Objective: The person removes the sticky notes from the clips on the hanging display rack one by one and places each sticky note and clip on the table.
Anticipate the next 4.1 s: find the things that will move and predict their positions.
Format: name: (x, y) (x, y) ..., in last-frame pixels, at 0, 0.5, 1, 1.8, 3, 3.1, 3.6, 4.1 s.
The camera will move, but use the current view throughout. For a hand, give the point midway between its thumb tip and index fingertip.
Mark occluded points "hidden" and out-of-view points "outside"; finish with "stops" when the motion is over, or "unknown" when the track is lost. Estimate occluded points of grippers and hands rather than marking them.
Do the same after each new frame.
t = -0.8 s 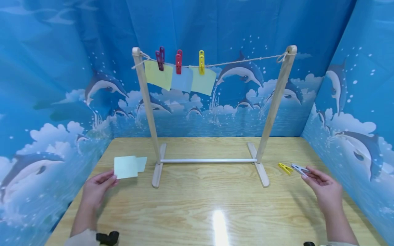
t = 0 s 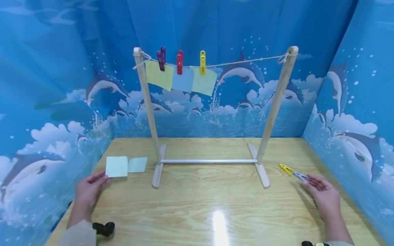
left hand: (107, 173) (104, 172) (106, 171) (105, 171) (118, 162) (119, 161) (127, 158) (134, 156)
right hand: (304, 177) (304, 178) (304, 179) (304, 179) (297, 164) (295, 162) (290, 160) (285, 159)

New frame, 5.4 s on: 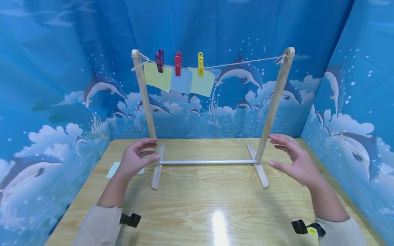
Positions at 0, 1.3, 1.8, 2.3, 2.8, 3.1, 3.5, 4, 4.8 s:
left hand: (157, 147) (183, 125) (190, 117) (196, 106) (200, 96) (199, 92) (200, 93) (199, 94) (199, 99)
right hand: (270, 150) (242, 110) (230, 89) (215, 71) (205, 60) (200, 58) (198, 59) (201, 63) (206, 56)

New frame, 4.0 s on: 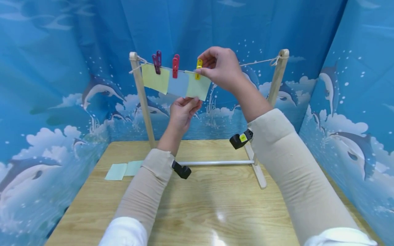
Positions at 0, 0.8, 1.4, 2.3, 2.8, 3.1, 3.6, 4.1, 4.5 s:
pale green sticky note: (198, 87) (198, 91) (200, 100) (197, 111) (192, 114) (188, 116) (182, 125) (173, 130) (165, 135)
yellow clothespin: (199, 68) (201, 65) (205, 67) (220, 85) (234, 98) (241, 107) (250, 117) (258, 125) (262, 131)
left hand: (196, 95) (197, 100) (196, 108) (190, 117) (185, 120) (179, 121) (171, 128) (162, 133) (154, 138)
right hand: (197, 65) (203, 58) (208, 63) (222, 83) (237, 97) (244, 106) (253, 116) (261, 123) (266, 129)

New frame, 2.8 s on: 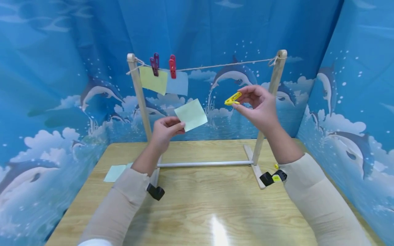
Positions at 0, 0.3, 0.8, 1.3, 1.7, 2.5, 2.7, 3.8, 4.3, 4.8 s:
pale green sticky note: (191, 115) (187, 117) (181, 126) (172, 131) (164, 136) (145, 146) (141, 149) (129, 169) (133, 176) (135, 181)
yellow clothespin: (233, 99) (240, 108) (249, 117) (256, 125) (261, 132) (276, 142) (279, 145) (287, 163) (283, 171) (282, 175)
left hand: (184, 121) (177, 123) (170, 129) (161, 134) (153, 139) (134, 149) (131, 152) (118, 170) (123, 179) (124, 184)
right hand: (236, 97) (242, 106) (252, 116) (260, 124) (264, 129) (280, 141) (282, 144) (289, 166) (286, 175) (285, 178)

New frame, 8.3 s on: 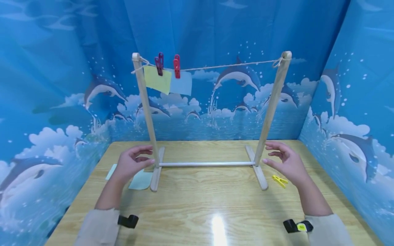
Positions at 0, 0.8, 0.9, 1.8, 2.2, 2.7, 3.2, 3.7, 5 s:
left hand: (153, 152) (168, 137) (169, 135) (174, 121) (175, 113) (179, 106) (181, 97) (180, 95) (178, 95)
right hand: (264, 150) (248, 129) (246, 126) (231, 99) (220, 88) (204, 76) (189, 60) (182, 58) (176, 65)

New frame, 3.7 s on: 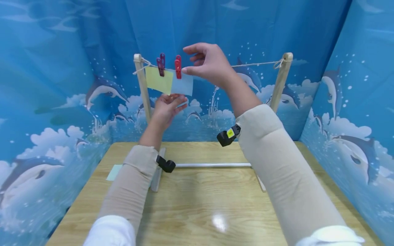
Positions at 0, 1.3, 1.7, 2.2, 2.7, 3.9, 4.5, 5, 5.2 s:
light blue sticky note: (182, 84) (181, 87) (181, 88) (182, 91) (188, 98) (189, 111) (180, 116) (166, 121) (162, 123)
red clothespin: (178, 67) (180, 70) (180, 72) (182, 65) (189, 71) (211, 91) (225, 104) (241, 112) (247, 116)
left hand: (182, 96) (179, 96) (179, 97) (180, 102) (183, 108) (179, 116) (170, 120) (157, 125) (152, 128)
right hand: (183, 59) (178, 66) (180, 66) (184, 60) (191, 66) (212, 89) (227, 101) (244, 110) (251, 114)

